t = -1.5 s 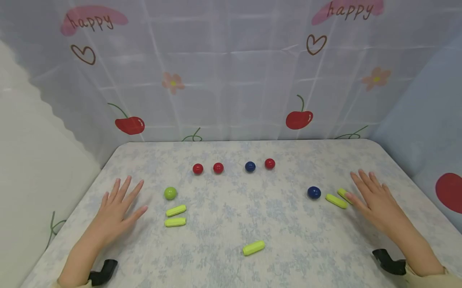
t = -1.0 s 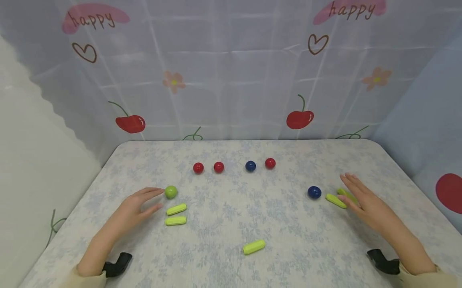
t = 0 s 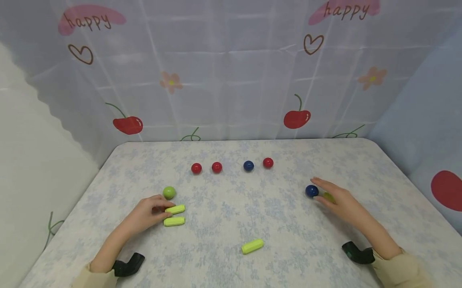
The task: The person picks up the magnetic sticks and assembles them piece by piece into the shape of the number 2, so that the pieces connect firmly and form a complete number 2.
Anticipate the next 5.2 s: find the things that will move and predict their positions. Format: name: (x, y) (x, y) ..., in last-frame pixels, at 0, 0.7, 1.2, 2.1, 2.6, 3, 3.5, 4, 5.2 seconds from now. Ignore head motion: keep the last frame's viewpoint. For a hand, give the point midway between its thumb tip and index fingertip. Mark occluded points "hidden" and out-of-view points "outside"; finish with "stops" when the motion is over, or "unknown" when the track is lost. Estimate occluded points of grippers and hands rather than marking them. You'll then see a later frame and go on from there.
yellow-green magnetic stick: (175, 210) (210, 193) (240, 199) stops
blue magnetic ball: (312, 191) (309, 191) (305, 191) (265, 195) (258, 196) stops
green magnetic ball: (169, 193) (169, 193) (169, 193) (169, 193) (169, 193) (169, 193) (169, 193) (169, 193) (187, 184)
left hand: (175, 212) (210, 195) (241, 199) (244, 199) (243, 198) (243, 197) (232, 186) (184, 172) (192, 184)
right hand: (315, 190) (309, 191) (304, 191) (264, 194) (259, 195) stops

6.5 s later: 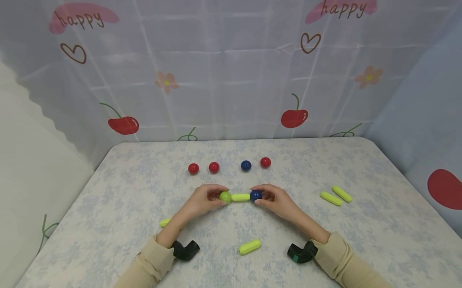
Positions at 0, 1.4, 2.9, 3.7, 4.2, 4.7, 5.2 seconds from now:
yellow-green magnetic stick: (166, 222) (174, 221) (251, 212) (255, 209) stops
left hand: (229, 197) (181, 223) (252, 208) (256, 205) (252, 204) (236, 195) (238, 195)

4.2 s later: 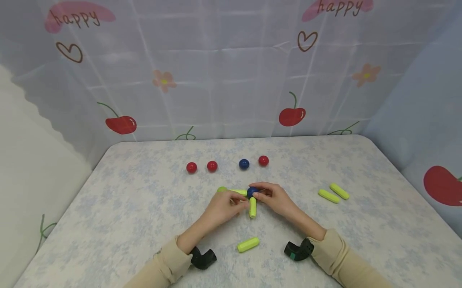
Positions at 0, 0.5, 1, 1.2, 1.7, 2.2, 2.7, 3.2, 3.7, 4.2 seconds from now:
red magnetic ball: (263, 161) (263, 161) (263, 161) (263, 161) (263, 160) (268, 186) (267, 214) (257, 220) stops
left hand: (250, 202) (235, 193) stops
right hand: (254, 190) (253, 190) (254, 188) (260, 173) (264, 159) (269, 184) (267, 211) (256, 214) (255, 217) (255, 219)

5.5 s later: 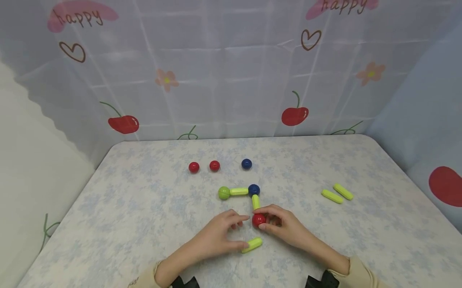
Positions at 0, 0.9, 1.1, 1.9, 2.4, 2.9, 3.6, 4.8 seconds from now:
yellow-green magnetic stick: (252, 245) (236, 223) (237, 222) (241, 221) stops
red magnetic ball: (214, 166) (214, 166) (214, 166) (214, 166) (214, 166) (214, 166) (214, 166) (211, 176)
left hand: (252, 230) (237, 226) (238, 225) (242, 222) (242, 221) (236, 218) (219, 164) (217, 175)

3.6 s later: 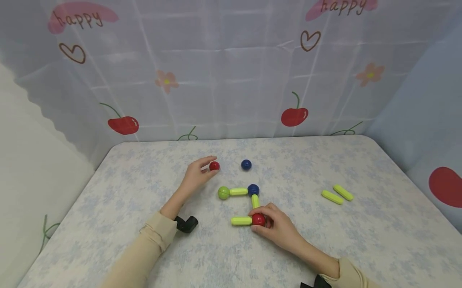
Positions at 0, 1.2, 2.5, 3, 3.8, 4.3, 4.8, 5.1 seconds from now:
red magnetic ball: (214, 166) (211, 177) (225, 220) stops
yellow-green magnetic stick: (332, 197) (332, 197) (332, 197) (332, 197) (329, 195) (324, 194) (287, 206) (249, 234)
left hand: (219, 165) (217, 176) (227, 218) stops
right hand: (252, 222) (252, 223) (252, 222) (253, 219) (328, 193) (323, 194) (287, 202) (250, 228)

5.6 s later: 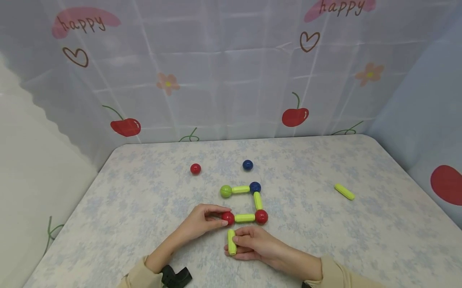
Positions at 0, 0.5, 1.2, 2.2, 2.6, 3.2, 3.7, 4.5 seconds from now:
right hand: (232, 239) (231, 233) (228, 242) (263, 190) (258, 188) (255, 193) (256, 192) (249, 164)

